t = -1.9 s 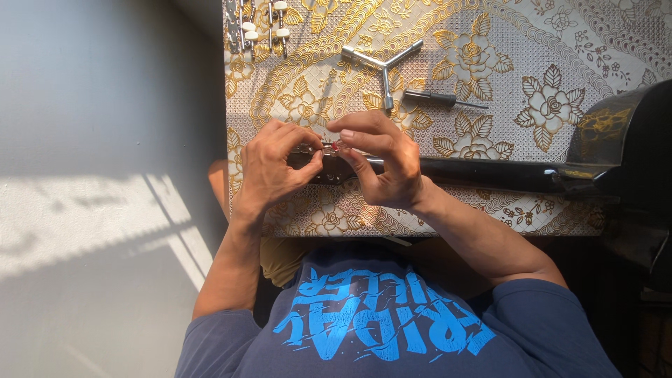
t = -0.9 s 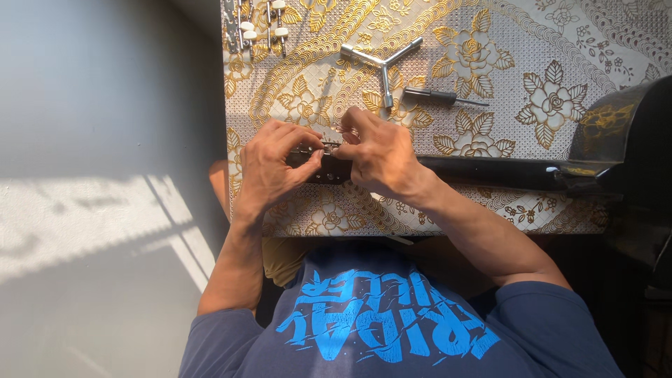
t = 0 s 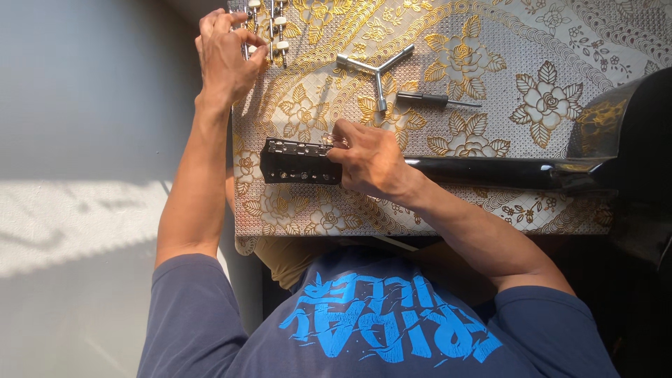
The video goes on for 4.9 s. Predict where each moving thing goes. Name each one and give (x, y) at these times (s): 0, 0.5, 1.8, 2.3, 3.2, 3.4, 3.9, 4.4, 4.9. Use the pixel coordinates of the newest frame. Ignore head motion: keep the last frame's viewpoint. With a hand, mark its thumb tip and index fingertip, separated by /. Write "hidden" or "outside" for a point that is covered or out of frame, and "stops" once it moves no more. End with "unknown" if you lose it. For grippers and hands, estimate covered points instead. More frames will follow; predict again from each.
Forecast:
small screwdriver with red and clear handle: hidden hidden (340, 132) (340, 135) (336, 139) (335, 141) (333, 141) stops
left hand: (265, 47)/(262, 49) (323, 145)/(324, 129) (330, 154)/(330, 147) (330, 155)/(330, 148) (330, 152)/(326, 149) stops
right hand: (353, 150)/(344, 163) (336, 147)/(339, 162) (333, 135)/(332, 126) (332, 136)/(332, 128) (338, 137)/(334, 125) (333, 144)/(332, 134) (335, 143)/(334, 132) (331, 143)/(328, 128) (331, 145)/(327, 137)

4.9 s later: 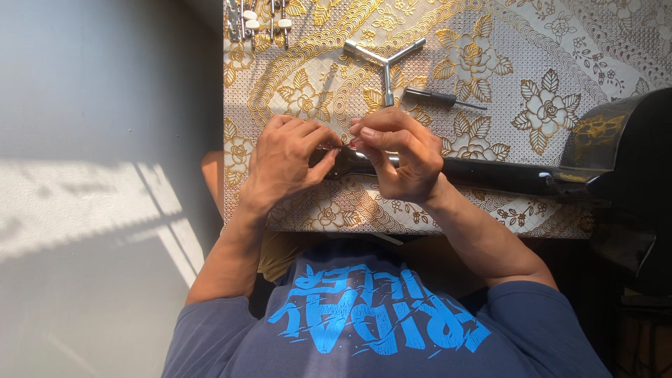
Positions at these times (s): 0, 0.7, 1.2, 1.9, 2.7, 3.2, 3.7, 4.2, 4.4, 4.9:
right hand: (357, 145)/(356, 137) (361, 141)/(364, 130) (360, 143)/(359, 135) (357, 150)/(355, 139) (356, 140)/(362, 129) (355, 146)/(363, 133) (353, 145)/(358, 133) (355, 142)/(365, 129) stops

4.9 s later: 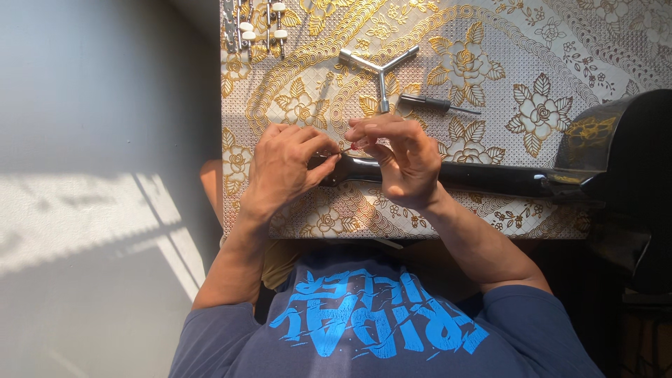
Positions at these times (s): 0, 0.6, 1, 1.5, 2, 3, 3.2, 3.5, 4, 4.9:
right hand: (364, 158)/(358, 136) (363, 147)/(361, 132) (351, 156)/(353, 148) (355, 147)/(362, 135) (352, 152)/(361, 139) (364, 145)/(356, 137) (352, 155)/(357, 135) (356, 151)/(359, 137) (358, 146)/(363, 136) (354, 150)/(359, 133)

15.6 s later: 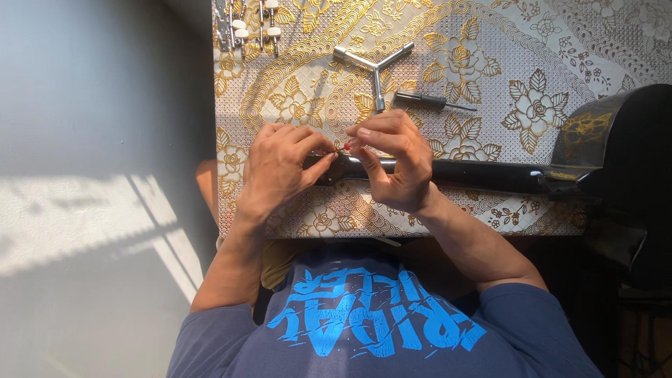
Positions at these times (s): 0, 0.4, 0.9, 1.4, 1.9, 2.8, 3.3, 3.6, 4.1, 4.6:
small screwdriver with red and clear handle: (350, 145) (352, 146) (352, 147) (370, 146) hidden hidden hidden hidden hidden hidden
metal guitar tuner strip: hidden hidden hidden hidden hidden (303, 152) (307, 150) (302, 60) (258, 3) (254, 15)
left hand: (335, 155)/(329, 152) (335, 154)/(331, 151) (335, 155)/(330, 152) (332, 156)/(328, 152) (330, 153)/(325, 150) (288, 130)/(288, 135) (261, 129)/(264, 128) (262, 134)/(264, 130) (271, 136)/(272, 132) (279, 138)/(278, 135)
right hand: (355, 144)/(358, 131) (354, 147)/(350, 137) (352, 146)/(352, 138) (370, 145)/(371, 135) (361, 131)/(340, 124) (321, 155)/(316, 150) (338, 149)/(339, 147) (311, 70)/(316, 72) (266, 3)/outside (279, 16)/(278, 11)

